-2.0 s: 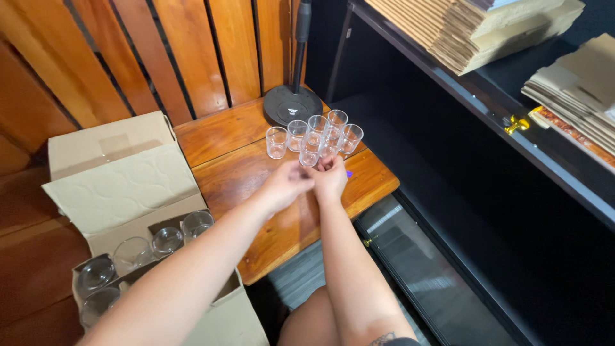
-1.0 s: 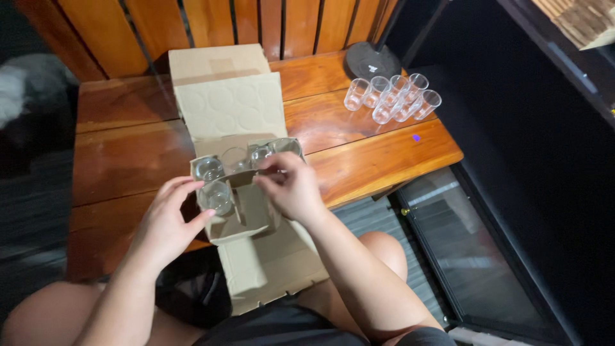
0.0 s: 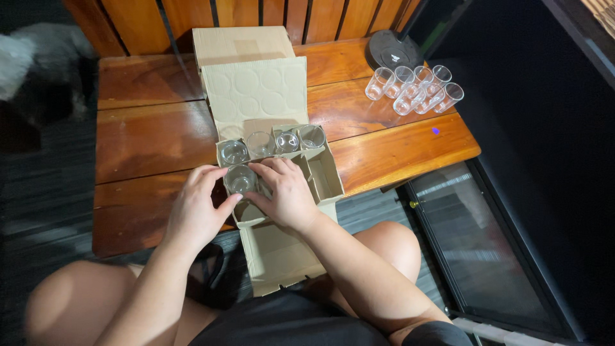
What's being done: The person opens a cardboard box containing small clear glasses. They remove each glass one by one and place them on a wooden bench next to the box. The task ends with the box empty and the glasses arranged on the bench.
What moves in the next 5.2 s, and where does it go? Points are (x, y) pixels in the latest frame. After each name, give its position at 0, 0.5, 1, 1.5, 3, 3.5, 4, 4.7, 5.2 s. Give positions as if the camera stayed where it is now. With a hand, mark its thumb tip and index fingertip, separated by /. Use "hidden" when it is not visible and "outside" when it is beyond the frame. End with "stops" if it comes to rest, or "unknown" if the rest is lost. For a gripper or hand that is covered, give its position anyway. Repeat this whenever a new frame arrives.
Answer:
small clear glass: (240, 181) (240, 180) (240, 182) (239, 181) (312, 142) (383, 120) (387, 107) (393, 96) (391, 95)
left hand: (238, 197)/(225, 171) (238, 198)/(225, 171) (236, 198)/(224, 173) (236, 199)/(223, 174) (314, 161)/(301, 125) (381, 134)/(374, 108) (386, 124)/(376, 104) (394, 115)/(378, 98) (393, 115)/(377, 96)
right hand: (247, 195)/(250, 165) (249, 197)/(251, 166) (248, 198)/(250, 166) (246, 200)/(252, 169) (302, 163)/(323, 126) (368, 132)/(399, 110) (379, 117)/(401, 101) (391, 113)/(403, 103) (389, 113)/(401, 101)

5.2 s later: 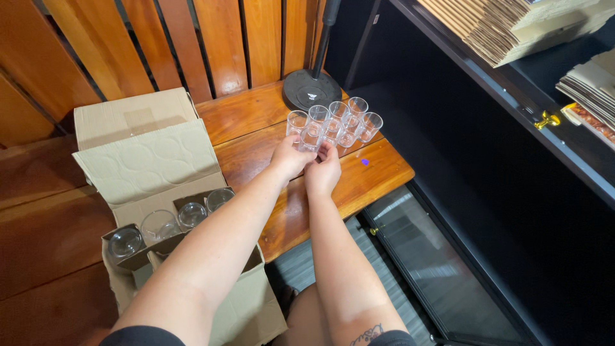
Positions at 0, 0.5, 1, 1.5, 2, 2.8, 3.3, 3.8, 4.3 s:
left hand: (317, 157)/(300, 138) (307, 149)/(300, 132) (199, 195)/(195, 178) (214, 216)/(211, 196) (213, 217)/(206, 199) (216, 216)/(209, 198) stops
right hand: (311, 156)/(320, 142) (309, 159)/(322, 146) (263, 185)/(267, 173) (227, 214)/(231, 189) (226, 216)/(229, 189) (225, 216)/(228, 190) (225, 217)/(229, 190) (224, 220)/(229, 192) (231, 221)/(229, 191)

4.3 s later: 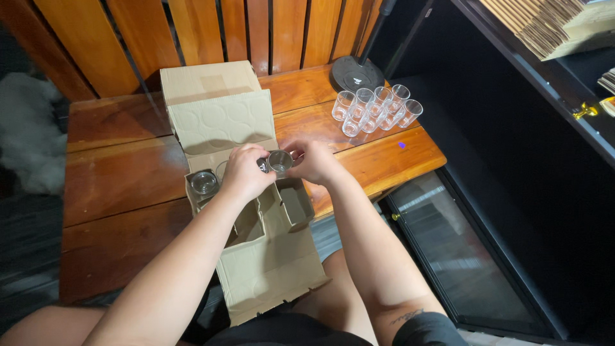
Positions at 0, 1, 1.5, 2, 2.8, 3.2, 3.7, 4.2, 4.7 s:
small clear glass: (280, 161) (295, 142) (356, 134) (407, 144) (420, 131) stops
left hand: (274, 173)/(268, 155) (292, 155)/(282, 130) (357, 144)/(344, 121) (408, 153)/(401, 132) (417, 149)/(406, 132) (419, 149)/(408, 131) (408, 168)/(400, 149) (250, 150)/(247, 137) (252, 173)/(250, 158)
right hand: (286, 175)/(285, 151) (297, 157)/(304, 126) (350, 151)/(371, 123) (391, 154)/(412, 141) (405, 139)/(424, 130) (407, 141)/(426, 131) (404, 147)/(429, 135) (370, 148)/(374, 140) (271, 174)/(271, 160)

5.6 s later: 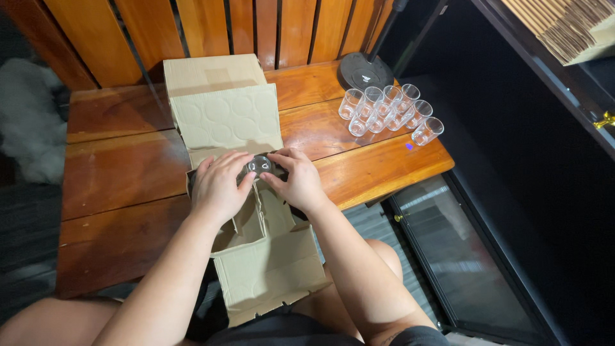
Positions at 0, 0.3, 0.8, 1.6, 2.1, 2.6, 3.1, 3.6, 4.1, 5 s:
small clear glass: (258, 166) (259, 166) (259, 166) (259, 167) (259, 166) (259, 166) (262, 167) (260, 165) (268, 150) (365, 153)
left hand: (252, 174)/(253, 156) (252, 175)/(252, 158) (252, 176)/(251, 159) (253, 177)/(251, 161) (253, 177)/(250, 160) (252, 177)/(252, 161) (250, 173)/(252, 161) (252, 172)/(251, 160) (252, 152)/(257, 141) (373, 164)/(354, 148)
right hand: (264, 176)/(268, 157) (264, 176)/(268, 157) (264, 175)/(269, 157) (265, 175)/(268, 157) (264, 176)/(268, 158) (264, 176)/(268, 158) (253, 178)/(268, 161) (252, 181)/(266, 164) (261, 163)/(272, 137) (360, 167)/(386, 142)

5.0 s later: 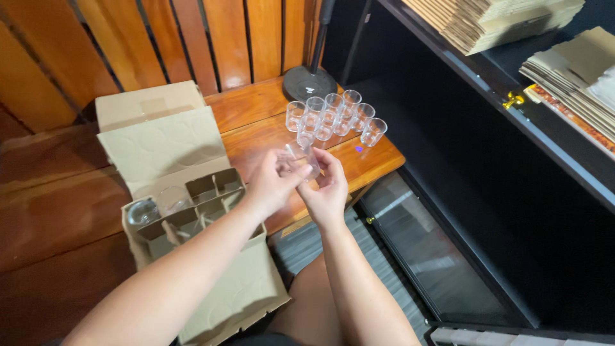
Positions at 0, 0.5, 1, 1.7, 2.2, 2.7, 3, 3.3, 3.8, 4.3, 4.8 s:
small clear glass: (302, 161) (344, 150) (355, 138) stops
left hand: (310, 171)/(292, 157) (349, 161)/(338, 144) (355, 151)/(345, 136) (363, 151)/(346, 133) (353, 153)/(343, 143) (153, 176)/(143, 165) (165, 203)/(156, 191) (173, 207)/(162, 187) stops
right hand: (296, 176)/(316, 148) (337, 158)/(356, 143) (346, 145)/(367, 137) (347, 143)/(366, 138) (367, 155)/(375, 150) (345, 165)/(350, 160) (248, 170)/(244, 164) (194, 198)/(180, 176) stops

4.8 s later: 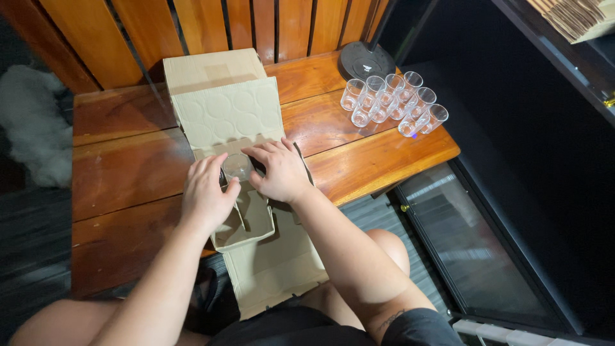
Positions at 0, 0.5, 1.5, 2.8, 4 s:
small clear glass: (237, 168) (236, 169) (300, 132) (400, 123) (400, 120)
left hand: (235, 179)/(226, 155) (233, 182)/(223, 164) (302, 141)/(282, 115) (400, 142)/(386, 119) (400, 141)/(381, 118)
right hand: (253, 175)/(244, 152) (247, 179)/(244, 156) (294, 154)/(304, 120) (384, 133)/(406, 125) (387, 134)/(405, 128)

